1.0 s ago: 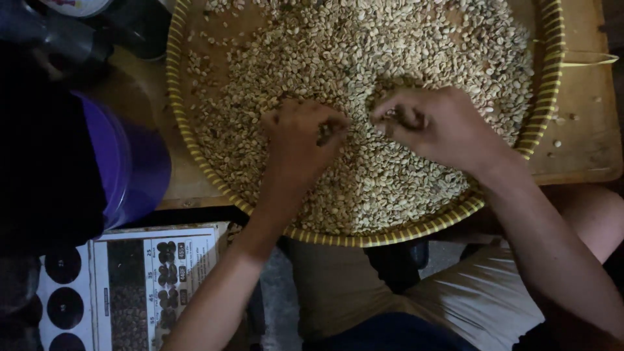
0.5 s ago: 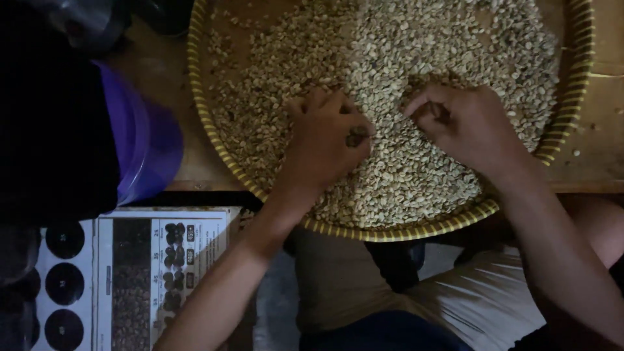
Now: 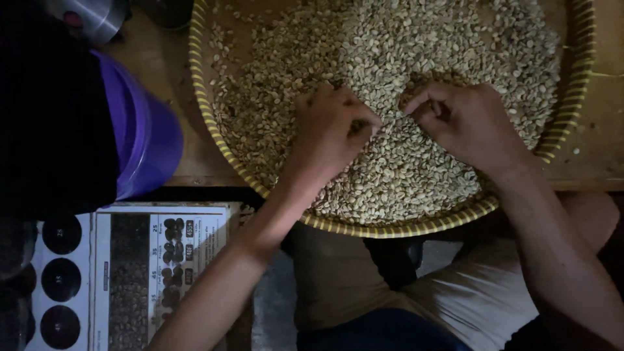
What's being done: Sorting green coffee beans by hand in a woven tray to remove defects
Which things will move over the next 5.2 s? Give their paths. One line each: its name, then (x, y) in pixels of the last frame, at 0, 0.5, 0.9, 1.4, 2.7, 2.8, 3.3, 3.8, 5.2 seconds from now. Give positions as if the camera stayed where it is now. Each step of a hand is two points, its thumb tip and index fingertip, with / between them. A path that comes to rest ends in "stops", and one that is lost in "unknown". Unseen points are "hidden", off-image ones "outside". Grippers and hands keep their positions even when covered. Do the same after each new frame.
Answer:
green coffee beans: (400, 113) (391, 130) (407, 113) (401, 116) (409, 102) (401, 113) (423, 100) (411, 107) (428, 96)
left hand: (375, 127)/(377, 125) (354, 115)/(377, 94) (363, 113)/(367, 127) (356, 113)/(374, 89) (362, 126)/(390, 110) (367, 128)/(385, 115) (376, 117)/(384, 110) (389, 110)/(392, 101) (372, 99)/(386, 90)
right hand: (422, 113)/(407, 113) (408, 131)/(390, 131) (458, 89)/(430, 82) (429, 111)/(407, 112) (448, 94)/(424, 93) (431, 115)/(407, 118) (454, 93)/(444, 84) (425, 109)/(414, 106) (462, 93)/(454, 80)

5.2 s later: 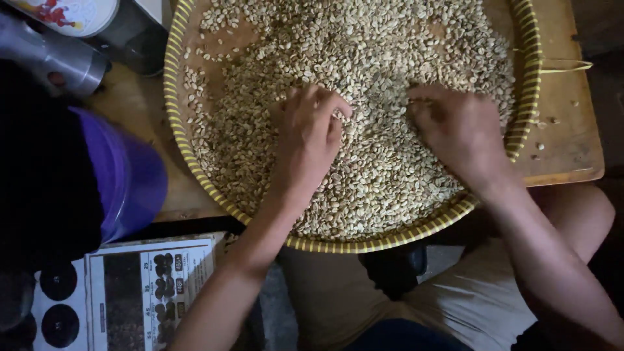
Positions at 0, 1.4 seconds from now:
green coffee beans: (385, 112) (399, 110)
left hand: (334, 120)/(344, 112) (362, 133)/(357, 117)

